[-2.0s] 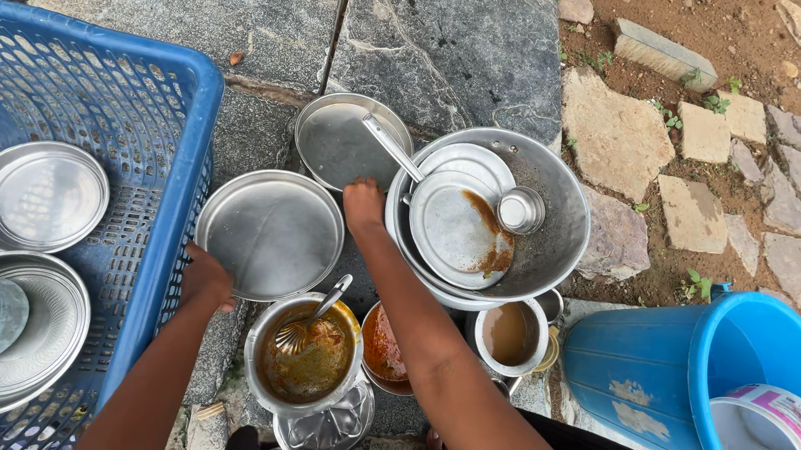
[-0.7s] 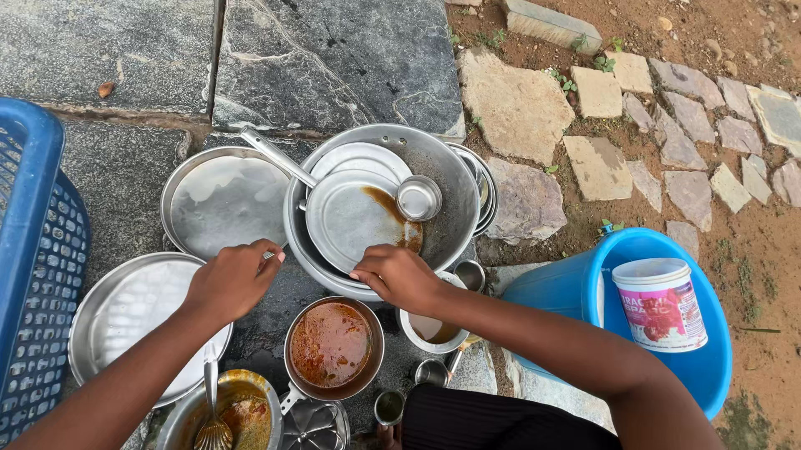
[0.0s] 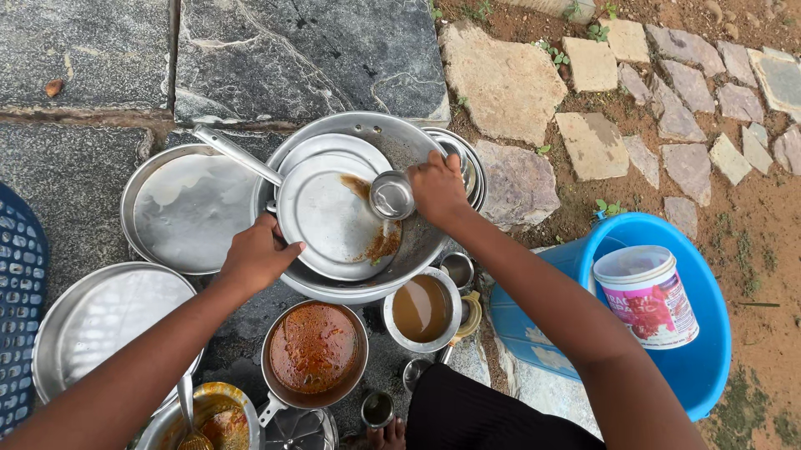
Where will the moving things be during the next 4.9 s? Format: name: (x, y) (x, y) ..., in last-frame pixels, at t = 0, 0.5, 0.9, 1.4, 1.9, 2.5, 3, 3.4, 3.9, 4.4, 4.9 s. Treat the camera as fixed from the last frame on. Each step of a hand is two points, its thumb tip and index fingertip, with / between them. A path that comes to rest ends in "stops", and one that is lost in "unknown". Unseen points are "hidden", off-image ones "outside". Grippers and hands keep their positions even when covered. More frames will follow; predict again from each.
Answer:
aluminium plate with stained rim: (339, 216) (356, 181) (331, 183) (123, 211) (169, 315) (220, 302) stops
small steel cup: (393, 195) (402, 181) (421, 182) (492, 157) (445, 243) hidden hidden hidden hidden hidden hidden
steel ladle and skimmer: (240, 157) (240, 157) (240, 157) (240, 157) (240, 157) (240, 157) (270, 190) (287, 220) (248, 213) (175, 269) (205, 311)
aluminium plate with food bits: (335, 148) (335, 148) (335, 148) (335, 148) (335, 148) (335, 148) (335, 148) (335, 148) (341, 194) (340, 194) (350, 143)
left hand: (307, 248)/(284, 242) (293, 230)/(287, 213) (267, 247)/(278, 227) (80, 245)/(52, 236) (89, 328)/(72, 315) (183, 305)/(139, 262) (230, 189)/(241, 171) (235, 254)/(222, 256) (206, 263)/(198, 283) (146, 326)/(131, 332) (159, 379)/(152, 367)
right hand: (415, 191)/(416, 174) (425, 175)/(428, 169) (446, 175)/(450, 167) (514, 163)/(523, 153) (453, 238)/(450, 230) (475, 159)/(474, 145) (449, 164)/(451, 145) (447, 164)/(448, 145) (398, 193)/(397, 163) (388, 180)/(393, 157) (415, 140)/(424, 140)

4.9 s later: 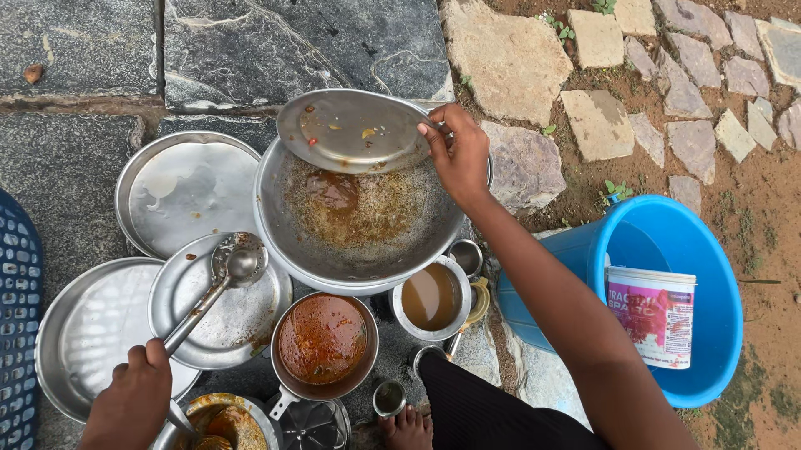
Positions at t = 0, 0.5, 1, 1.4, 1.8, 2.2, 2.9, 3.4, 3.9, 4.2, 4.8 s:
aluminium plate with food bits: (357, 131) (339, 152) (205, 160) (137, 202) (188, 201) (191, 189) hidden hidden hidden hidden hidden
large greasy metal wok: (363, 196) (363, 196) (363, 196) (362, 193) (402, 74) (374, 127) (140, 94) (112, 149) (135, 159) (131, 165) (139, 163)
slotted steel rice server: hidden hidden hidden hidden (352, 196) (352, 196) (352, 196) (337, 187) (339, 157) (347, 201) (336, 209)
left hand: (156, 373)/(149, 361) (223, 284)/(196, 232) (134, 212)/(122, 168) (123, 236)/(95, 226) (174, 245)/(133, 239) (213, 235)/(173, 174) (88, 190)/(74, 169) (92, 222)/(71, 216) (143, 227)/(144, 250) (145, 259)/(91, 265) (169, 289)/(126, 256)
right hand: (423, 126)/(432, 127) (416, 143)/(426, 143) (411, 156)/(422, 111) (445, 179)/(450, 184) (500, 117)/(501, 123) (490, 145)/(481, 112) (386, 144)/(393, 105) (342, 199)/(346, 184) (351, 155)/(357, 155) (351, 190)/(353, 194) (358, 213)/(362, 204)

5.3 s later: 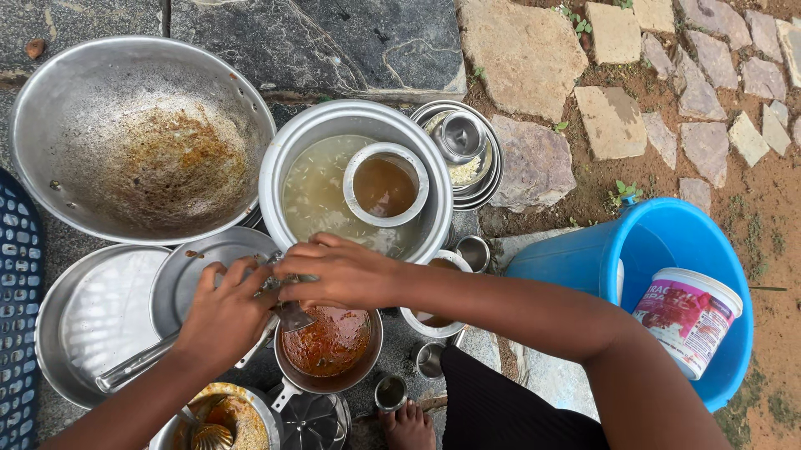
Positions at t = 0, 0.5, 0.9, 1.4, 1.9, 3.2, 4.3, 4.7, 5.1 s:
slotted steel rice server: (285, 300) (230, 323) (241, 321) (209, 366) stops
small rimmed aluminium pot: (386, 185) (363, 192) (336, 199) (377, 178) (304, 256) (228, 298) stops
embossed steel plate: hidden hidden hidden hidden hidden hidden (390, 187) (361, 189) (284, 195)
left hand: (268, 311)/(276, 292) (206, 333)/(243, 299) (214, 337)/(247, 310) (227, 331)/(257, 302) (251, 303)/(218, 223) (188, 380)/(221, 326) (237, 361)/(252, 311) (257, 329)/(257, 271) (224, 260)/(239, 183)
right hand: (314, 305)/(290, 292) (385, 233)/(383, 223) (365, 237)/(354, 229) (421, 176)/(406, 183) (370, 238)/(342, 235) (330, 244)/(326, 242) (403, 193)/(396, 190) (401, 186)/(396, 182) (319, 221)/(280, 230)

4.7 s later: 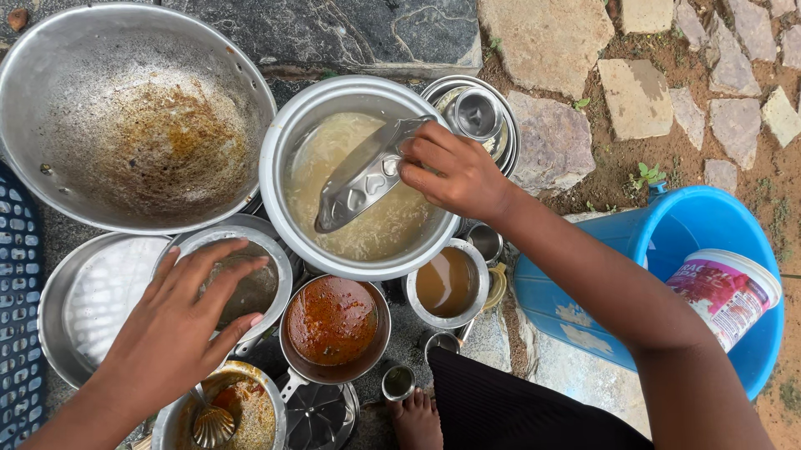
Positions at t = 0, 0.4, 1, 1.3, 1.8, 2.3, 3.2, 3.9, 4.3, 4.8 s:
embossed steel plate: (369, 172) (285, 179) (72, 337) (108, 314) (122, 316) (107, 319) stops
plain flat aluminium lid: hidden hidden hidden hidden hidden (358, 239) (335, 213) (373, 177) (407, 195) (441, 407)
left hand: (259, 318)/(258, 257) (224, 246)/(238, 164) (53, 343)/(36, 290) (54, 348)/(46, 303) (94, 357)/(24, 328) (117, 382)/(86, 304) (369, 381)/(380, 370) outside outside (365, 436)/(319, 324)
right hand: (411, 169)/(406, 166) (324, 206)/(282, 217) (396, 222)/(377, 218) (333, 220)/(318, 217) (341, 168)/(328, 152) (374, 168)/(366, 141) (374, 183)/(383, 146) (400, 173)/(415, 134) (466, 178)/(464, 153) (503, 340)/(501, 331)

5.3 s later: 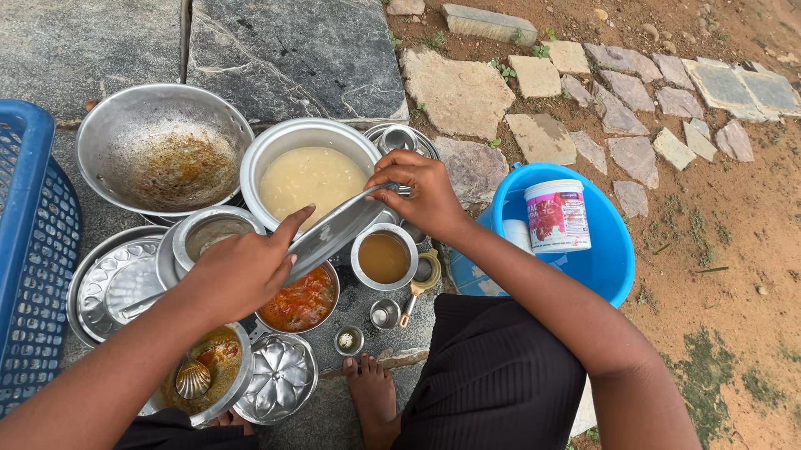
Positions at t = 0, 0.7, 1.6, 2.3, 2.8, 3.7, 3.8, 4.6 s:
plain flat aluminium lid: (328, 234) (314, 251) (289, 206) (303, 218) (298, 196) (246, 293) (265, 310) (315, 366)
left hand: (292, 263)/(305, 207) (289, 257)/(281, 244) (257, 235)/(247, 200) (263, 237)/(255, 204) (242, 250)/(275, 189) (215, 275)/(213, 241) (232, 286)/(225, 251) (265, 363)/(281, 340)
right hand: (372, 198)/(367, 182) (348, 226)/(312, 209) (384, 199)/(337, 180) (398, 211)/(354, 172) (402, 205)/(387, 193) (410, 209)/(401, 189) (407, 215)/(397, 191) (408, 231)/(406, 227)

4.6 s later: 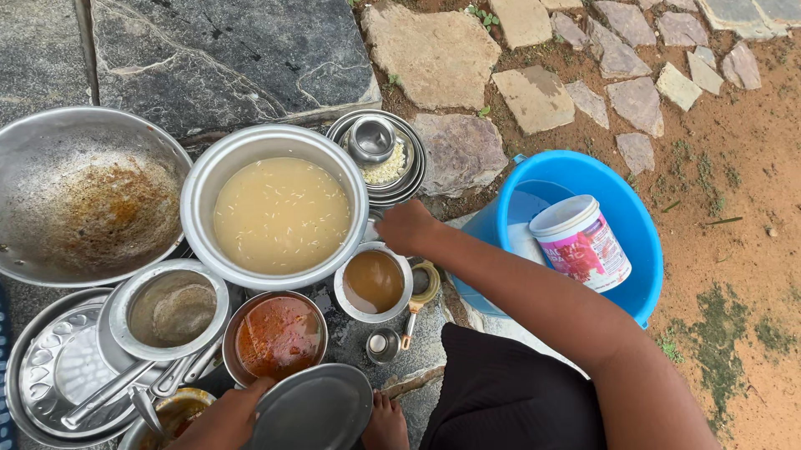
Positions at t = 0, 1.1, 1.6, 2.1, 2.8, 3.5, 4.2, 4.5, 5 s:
plain flat aluminium lid: (310, 410) (294, 423) stops
shiny round steel lota: (372, 140) (372, 140) (372, 140) (385, 141) (297, 197) (222, 226) (219, 231) (167, 240) (46, 361)
left hand: (253, 415)/(267, 383) (228, 412)/(247, 380) (216, 415)/(248, 379) (224, 425)/(248, 390) (241, 294)/(250, 263) (184, 232)/(209, 242) (180, 238)/(203, 243) (117, 238)/(146, 247) (50, 356)/(39, 353)
right hand: (394, 244)/(391, 238) (327, 238)/(323, 226) (339, 165)/(330, 158) (383, 163)/(396, 155) (318, 169)/(320, 190) (295, 204)/(294, 216) (247, 254)/(252, 195) (289, 255)/(287, 217) (321, 219)/(301, 209)

